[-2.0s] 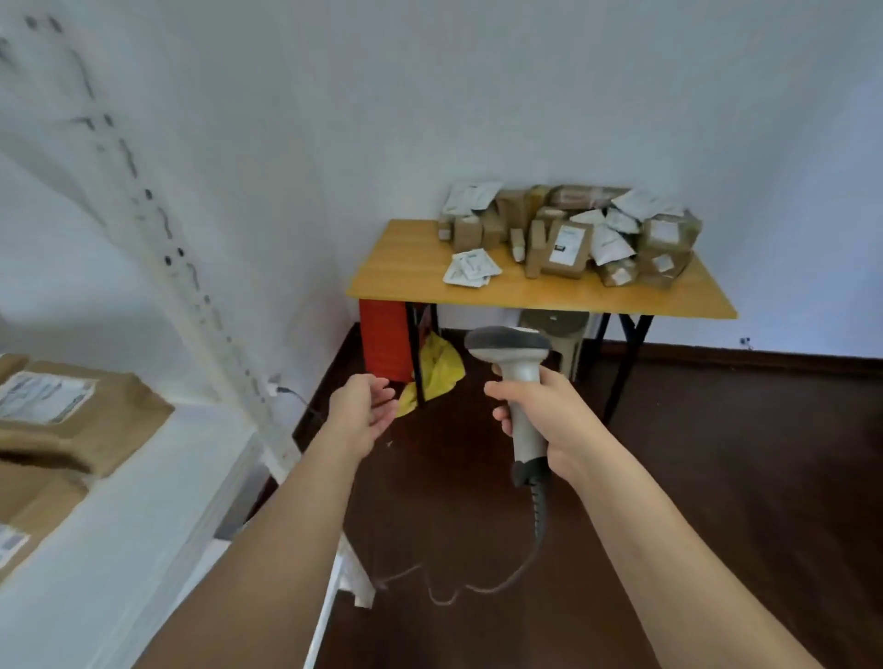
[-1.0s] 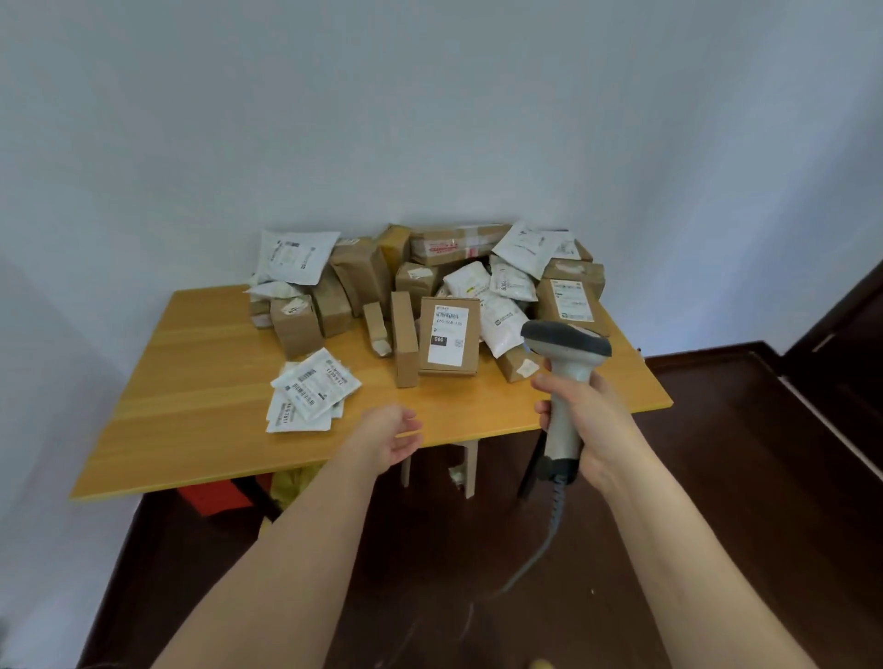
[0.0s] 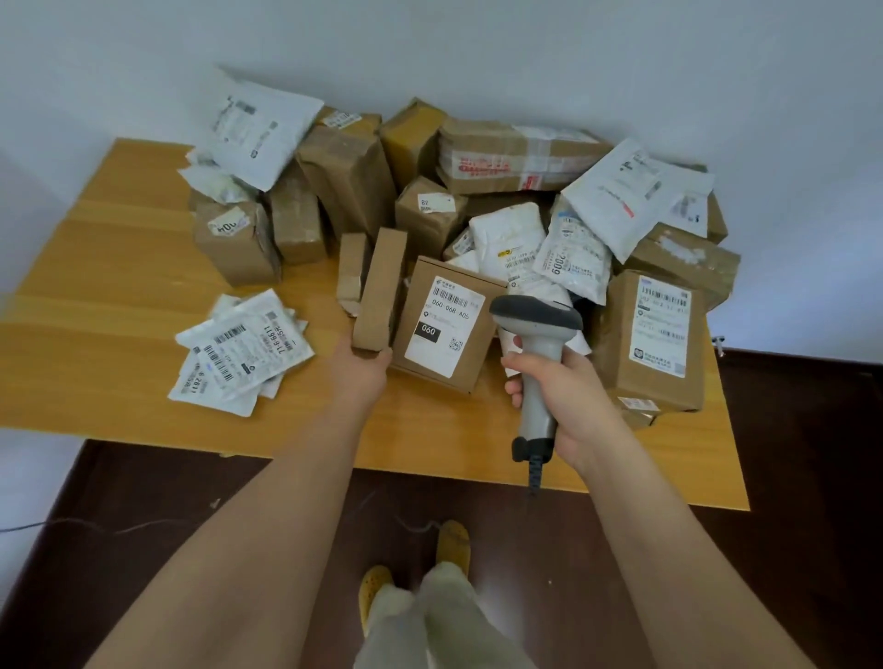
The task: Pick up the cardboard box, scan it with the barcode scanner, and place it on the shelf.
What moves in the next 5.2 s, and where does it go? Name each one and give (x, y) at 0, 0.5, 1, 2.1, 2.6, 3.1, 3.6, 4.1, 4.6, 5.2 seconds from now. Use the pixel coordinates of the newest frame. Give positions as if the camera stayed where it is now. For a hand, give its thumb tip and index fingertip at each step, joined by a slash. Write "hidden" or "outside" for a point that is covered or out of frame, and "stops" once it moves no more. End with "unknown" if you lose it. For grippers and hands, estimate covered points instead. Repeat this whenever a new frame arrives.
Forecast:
gray barcode scanner: (539, 356) (455, 345) (395, 400) (394, 454) (396, 469) (176, 576) hidden hidden hidden hidden
thin flat cardboard box: (379, 292) (341, 362) (346, 416) (356, 409) (347, 426) (123, 613) hidden hidden hidden hidden
left hand: (389, 345)/(364, 328) (300, 399)/(304, 396) (316, 468)/(319, 462) (342, 457)/(340, 466) (336, 477)/(340, 485) outside unknown
right hand: (501, 355)/(508, 341) (412, 348)/(424, 333) (360, 387)/(380, 381) (365, 423)/(363, 434) (348, 460)/(356, 450) (109, 640)/(128, 567) unknown

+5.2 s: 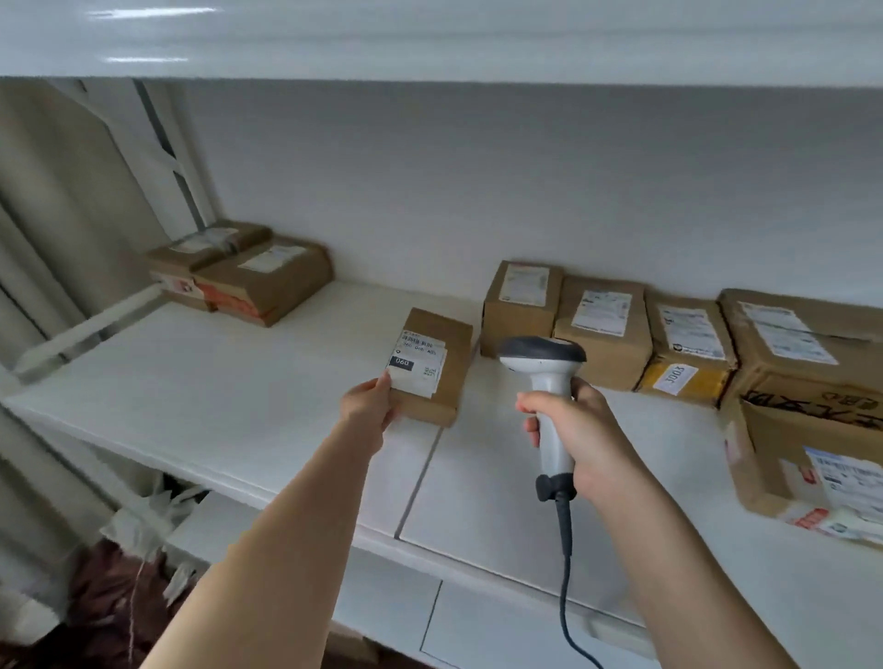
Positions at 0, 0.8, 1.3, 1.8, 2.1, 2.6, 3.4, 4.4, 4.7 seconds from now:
gray barcode scanner: (550, 395) (588, 383) (828, 636) hidden hidden hidden hidden hidden hidden
thin flat cardboard box: (429, 366) (451, 319) (441, 326) stops
left hand: (389, 376)/(392, 383) (449, 354)/(451, 348) (652, 481)/(686, 494) outside unknown
right hand: (518, 399)/(528, 386) (555, 379)/(570, 370) (772, 591)/(798, 597) unknown

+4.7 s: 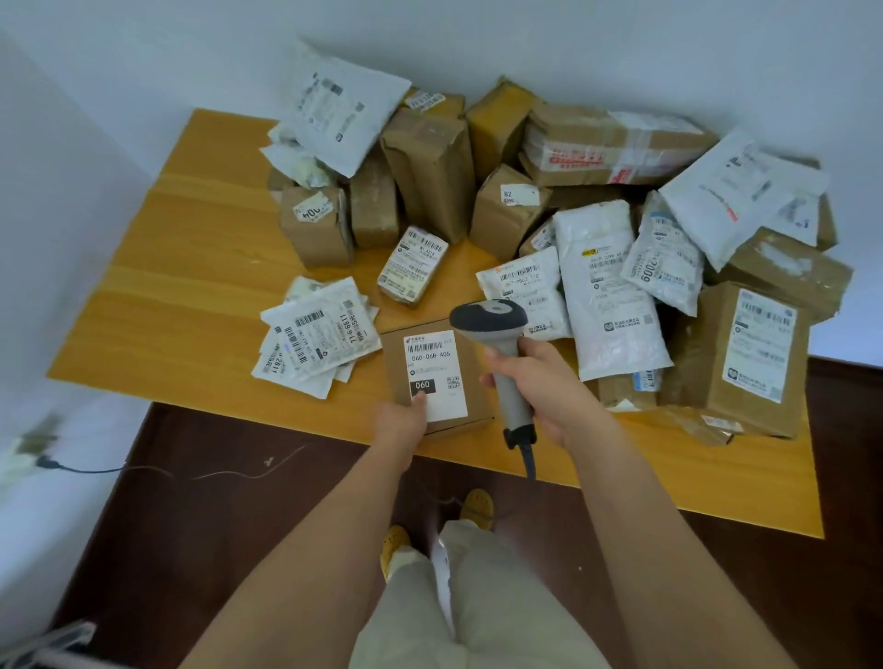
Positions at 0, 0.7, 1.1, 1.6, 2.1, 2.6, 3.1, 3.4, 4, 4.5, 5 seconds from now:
gray barcode scanner: (502, 359) (516, 377) (527, 380) (541, 383) (527, 348) (415, 391) outside hidden hidden hidden hidden
flat cardboard box with 060 label: (436, 377) (435, 378) (439, 377) (447, 378) (456, 374) (330, 483) hidden hidden hidden hidden hidden
left hand: (421, 389)/(403, 403) (440, 402)/(417, 406) (444, 402)/(422, 406) (441, 410)/(428, 410) (432, 404)/(417, 395) (331, 520)/(312, 501) outside unknown
right hand: (482, 348)/(479, 340) (487, 353)/(486, 365) (496, 354)/(496, 368) (513, 358)/(506, 368) (496, 363)/(507, 335) (394, 439)/(397, 371) outside unknown

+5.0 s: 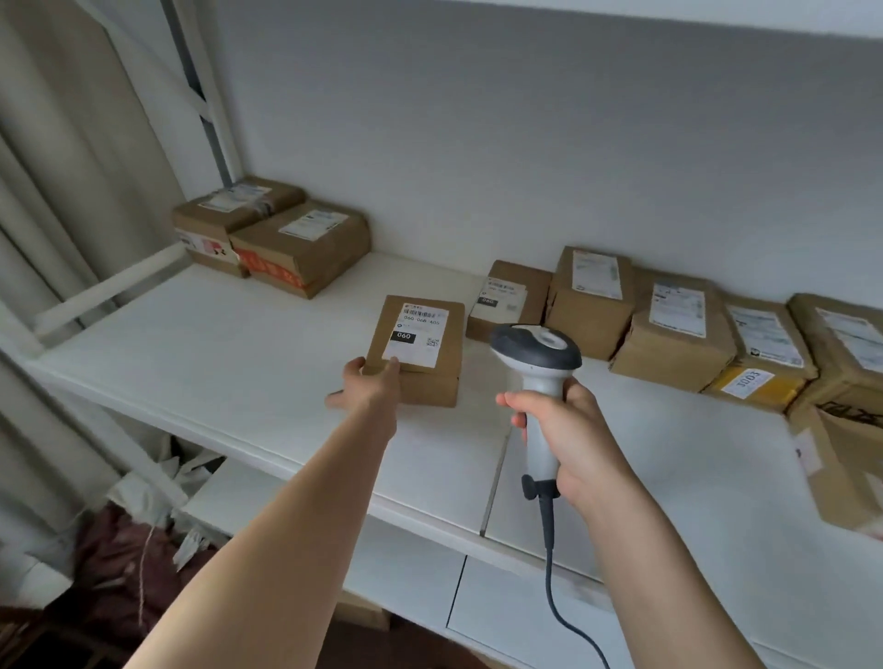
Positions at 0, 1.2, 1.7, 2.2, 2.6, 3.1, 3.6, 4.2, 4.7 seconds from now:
gray barcode scanner: (541, 386) (578, 359) (861, 662) hidden hidden hidden hidden hidden hidden
flat cardboard box with 060 label: (418, 349) (440, 259) (463, 283) hidden hidden hidden hidden hidden hidden
left hand: (390, 355)/(365, 359) (456, 307)/(467, 307) (668, 481)/(711, 503) outside unknown
right hand: (501, 397)/(515, 384) (539, 352)/(556, 345) (775, 601)/(809, 607) outside unknown

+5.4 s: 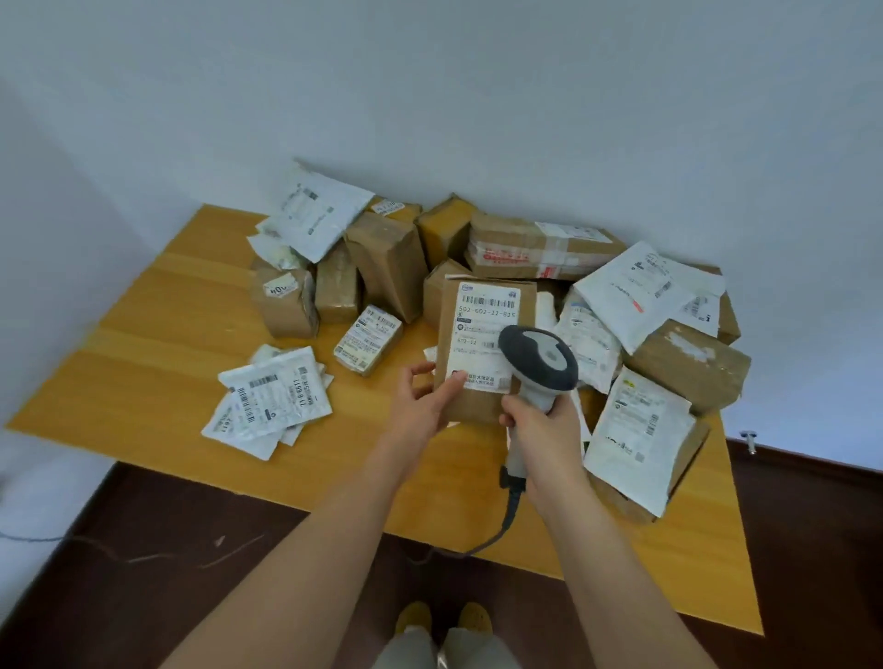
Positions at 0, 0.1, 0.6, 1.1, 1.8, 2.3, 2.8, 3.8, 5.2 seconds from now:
gray barcode scanner: (533, 388) (487, 388) (422, 398) (410, 393) (422, 390) (390, 382) outside hidden hidden
thick cardboard box with long label: (484, 349) (426, 362) (369, 420) (370, 418) (370, 420) (292, 382) outside hidden hidden
left hand: (464, 373)/(439, 364) (413, 383)/(387, 379) (375, 446)/(327, 421) (375, 448)/(326, 428) (375, 450)/(349, 436) (305, 443)/(283, 412) outside unknown
right hand: (502, 401)/(517, 385) (462, 402)/(473, 390) (407, 391)/(407, 391) (392, 375)/(389, 383) (398, 373)/(397, 380) (349, 399)/(354, 379) outside unknown

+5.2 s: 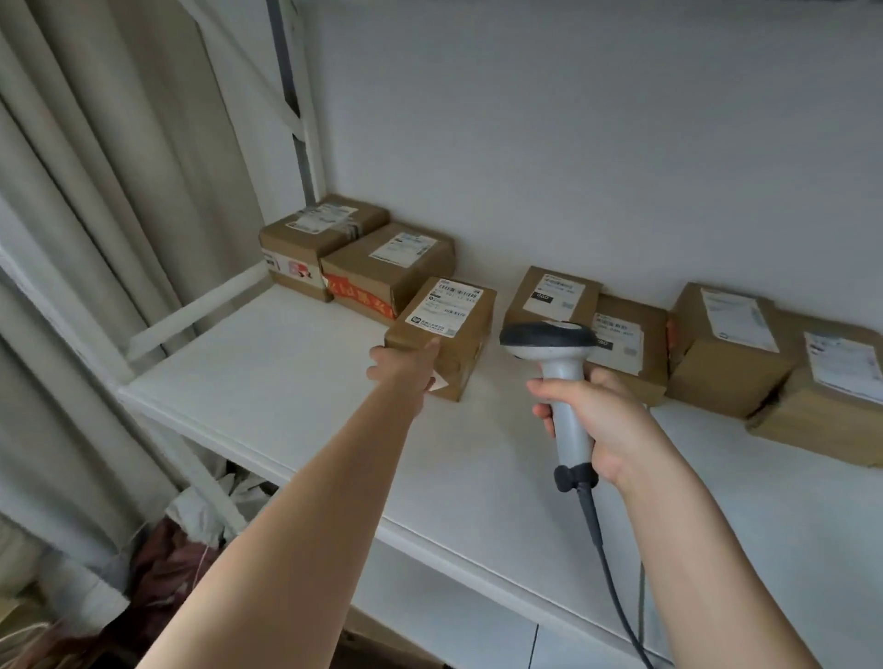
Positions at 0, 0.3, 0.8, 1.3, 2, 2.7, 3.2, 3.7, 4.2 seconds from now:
gray barcode scanner: (561, 383) (582, 377) (600, 378) (604, 378) outside hidden hidden hidden hidden
thick cardboard box with long label: (444, 332) (456, 307) (473, 291) (479, 281) (479, 281) hidden hidden hidden hidden
left hand: (438, 339)/(393, 352) (462, 316)/(424, 327) (474, 305)/(430, 312) (475, 338)/(483, 313) (676, 481)/(717, 491) unknown
right hand: (524, 384)/(537, 370) (546, 377)/(557, 365) (565, 373)/(579, 367) (568, 372)/(577, 367) (813, 626)/(826, 623) unknown

